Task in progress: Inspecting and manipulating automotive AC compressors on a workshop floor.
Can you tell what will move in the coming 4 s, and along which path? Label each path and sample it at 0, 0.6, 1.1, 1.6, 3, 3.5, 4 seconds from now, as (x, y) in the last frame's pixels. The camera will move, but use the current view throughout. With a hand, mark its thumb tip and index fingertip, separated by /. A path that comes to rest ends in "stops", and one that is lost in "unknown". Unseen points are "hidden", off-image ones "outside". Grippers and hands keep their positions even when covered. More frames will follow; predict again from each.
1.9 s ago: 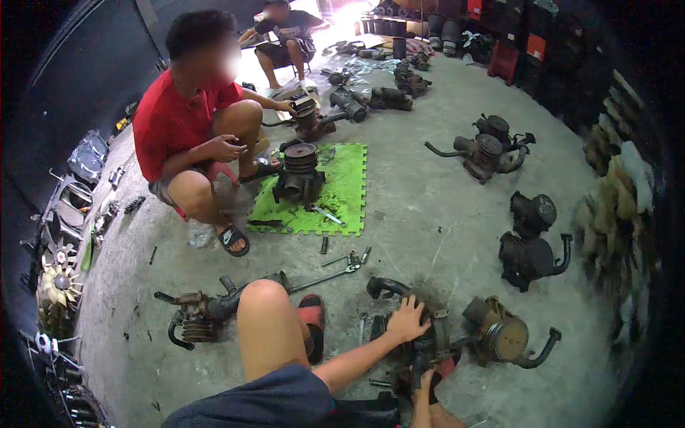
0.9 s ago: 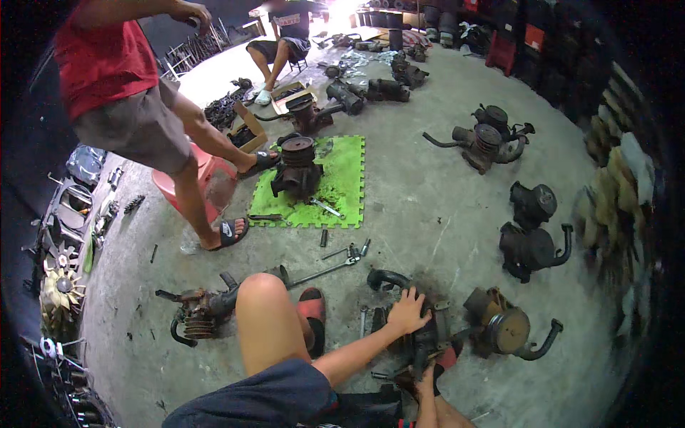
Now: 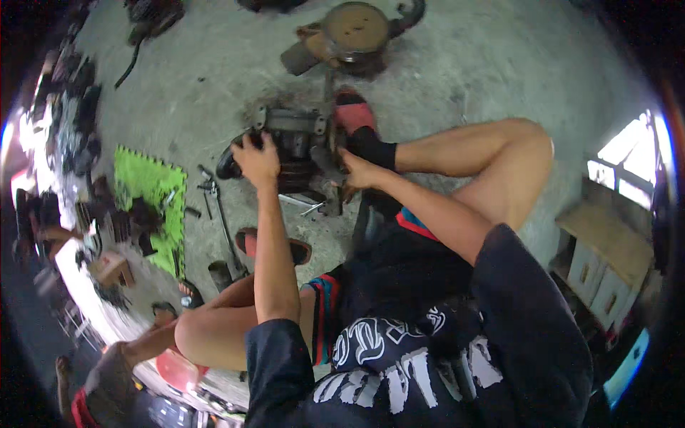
dark pump assembly with grooved pulley and curved pipe: (291, 144) (290, 149) (301, 146) (300, 147) (291, 148) (299, 148) (301, 131)
wooden-handled wire brush: (334, 144) (332, 147) (342, 138) (342, 135) (342, 138) (367, 135) (343, 126)
left hand: (265, 133)/(246, 135) (265, 140)/(244, 139) (276, 133)/(258, 133) (275, 134)/(256, 135) (270, 132)/(251, 135) (280, 134)/(259, 138) (276, 126)/(264, 129)
right hand: (334, 178)/(332, 148) (336, 175)/(323, 153) (339, 165)/(334, 140) (341, 166)/(335, 135) (340, 151)/(345, 157) (366, 145)/(368, 143) (353, 127)/(352, 127)

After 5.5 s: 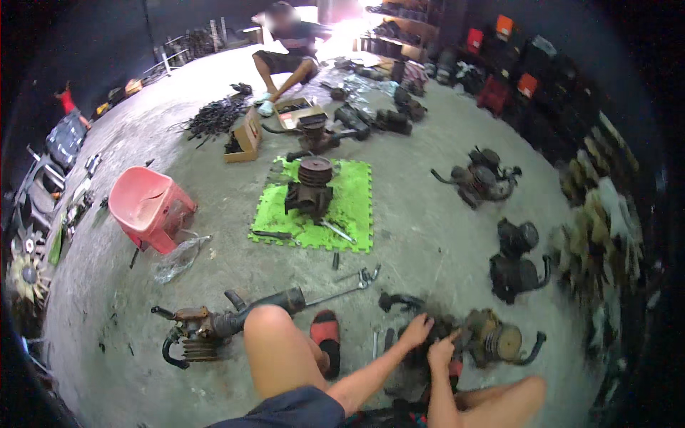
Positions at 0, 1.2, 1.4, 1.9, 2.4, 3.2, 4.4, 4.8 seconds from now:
dark pump assembly with grooved pulley and curved pipe: (425, 337) (441, 344) (437, 342) (439, 338) (434, 342) (432, 339) (432, 341) (438, 343)
wooden-handled wire brush: (454, 336) (452, 333) (453, 332) (454, 350) (440, 343) (430, 346) (437, 334) (417, 339)
left hand: (433, 319)/(427, 315) (413, 342)/(415, 322) (408, 344)/(417, 320) (426, 358)/(426, 322) (417, 358)/(398, 334) (396, 328)/(389, 323) (399, 350)/(403, 355) (405, 352)/(408, 356)
right hand: (438, 339)/(463, 329) (437, 334)/(455, 328) (440, 333)/(456, 328) (454, 351)/(470, 347) (437, 371)/(443, 352) (430, 373)/(432, 354) (440, 359)/(443, 338) (415, 358)/(418, 341)

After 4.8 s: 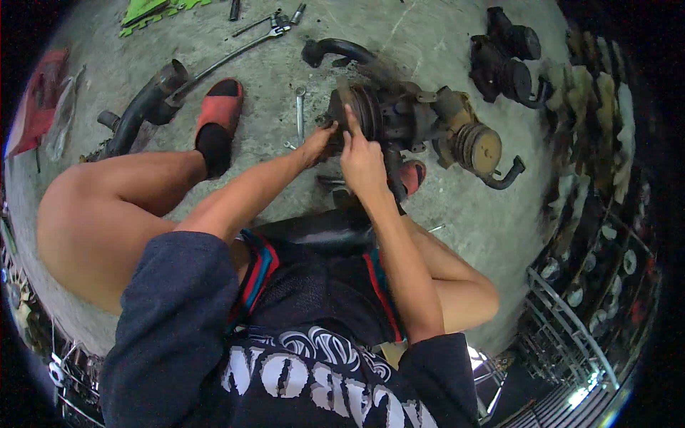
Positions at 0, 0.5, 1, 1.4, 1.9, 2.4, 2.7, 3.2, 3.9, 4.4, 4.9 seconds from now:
dark pump assembly with grooved pulley and curved pipe: (382, 113) (378, 107) (375, 111) (379, 113) (382, 116) (374, 113) (382, 120) (373, 116) (395, 131) (376, 118) (389, 127)
wooden-handled wire brush: (348, 106) (339, 87) (349, 123) (346, 125) (343, 109) (336, 121) (335, 119) (333, 114) (340, 117) (336, 109) (336, 117)
left hand: (336, 121)/(341, 126) (330, 115)/(333, 123) (327, 107)/(329, 123) (329, 105)/(339, 125) (326, 97)/(326, 89) (309, 102)/(312, 95) (314, 91)/(324, 78) (307, 92)/(308, 85) (323, 104)/(331, 78) (301, 90)/(307, 82) (315, 88)/(320, 79)
right hand: (346, 137)/(350, 109) (350, 118)/(349, 94) (356, 168)/(357, 136) (348, 169)/(353, 137) (345, 145)/(349, 113) (342, 167)/(348, 135) (337, 164)/(345, 133) (331, 159)/(342, 128) (327, 159)/(341, 129) stops

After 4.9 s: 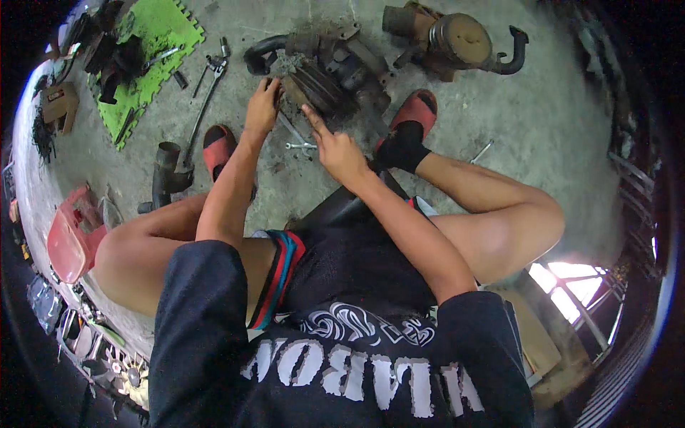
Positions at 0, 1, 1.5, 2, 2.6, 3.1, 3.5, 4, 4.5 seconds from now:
dark pump assembly with grooved pulley and curved pipe: (334, 79) (336, 66) (330, 76) (334, 83) (331, 75) (323, 75) (321, 76) (324, 82) (329, 73)
wooden-handled wire brush: (300, 100) (304, 92) (310, 96) (307, 98) (286, 95) (284, 95) (282, 93) (306, 121) (298, 100)
left hand: (279, 87)/(279, 77) (287, 82)/(291, 69) (296, 91)/(285, 80) (287, 101)/(290, 94) (272, 91)/(274, 81) (271, 98)/(269, 88) (262, 96)/(260, 80) (281, 119)/(277, 115) (281, 97)/(275, 85)
right hand: (315, 137)/(307, 105) (332, 127)/(323, 99) (323, 130)/(317, 102) (322, 135)/(316, 106) (300, 131)/(291, 97) (291, 128)/(287, 100) (286, 125)/(286, 97) (308, 141)/(302, 108) (315, 141)/(310, 108)

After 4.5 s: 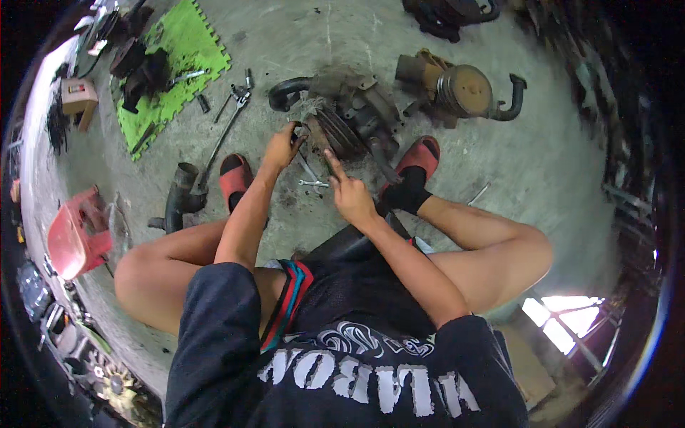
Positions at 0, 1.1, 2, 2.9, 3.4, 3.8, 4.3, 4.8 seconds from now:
dark pump assembly with grooved pulley and curved pipe: (351, 120) (336, 126) (328, 120) (349, 121) (351, 121) (353, 119) (358, 120) (352, 122)
wooden-handled wire brush: (321, 141) (318, 155) (317, 141) (326, 140) (321, 146) (312, 133) (318, 133) (315, 128)
left hand: (302, 135)/(296, 123) (297, 154)/(297, 154) (315, 114)/(315, 107) (314, 120)/(313, 115) (314, 126)/(311, 123) (305, 125)/(304, 120) (308, 131)/(309, 127) (306, 128)/(300, 115)
right hand: (332, 181)/(331, 150) (350, 184)/(327, 160) (350, 148)/(331, 139) (367, 146)/(346, 134) (345, 184)/(338, 155) (330, 165)/(324, 141) (331, 168)/(325, 143) (325, 167)/(324, 140)

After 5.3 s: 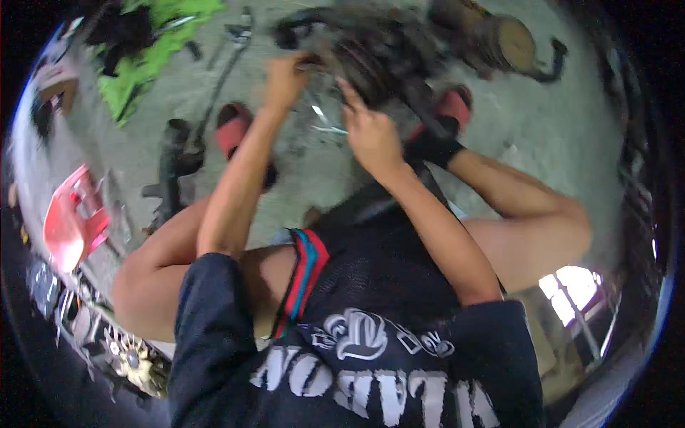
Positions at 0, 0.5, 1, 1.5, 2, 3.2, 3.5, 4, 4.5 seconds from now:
dark pump assembly with grooved pulley and curved pipe: (377, 59) (380, 55) (388, 60) (388, 57) (387, 61) (386, 54) (387, 53) (385, 50) (386, 47)
wooden-handled wire brush: (336, 75) (346, 67) (354, 74) (352, 67) (348, 75) (388, 30) (400, 44) outside outside
left hand: (319, 69)/(319, 56) (332, 68)/(327, 54) (339, 73)/(335, 57) (343, 78)/(336, 52) (328, 67)/(321, 50) (387, 54)/(340, 23) (383, 50)/(338, 24) (380, 57)/(344, 31) (386, 63)/(357, 41)
right hand: (350, 113)/(349, 80) (363, 111)/(357, 80) (370, 118)/(366, 86) (361, 114)/(361, 81) (360, 119)/(359, 85) (415, 71)/(402, 41) (437, 91)/(419, 57) (488, 21)/(473, 1) outside

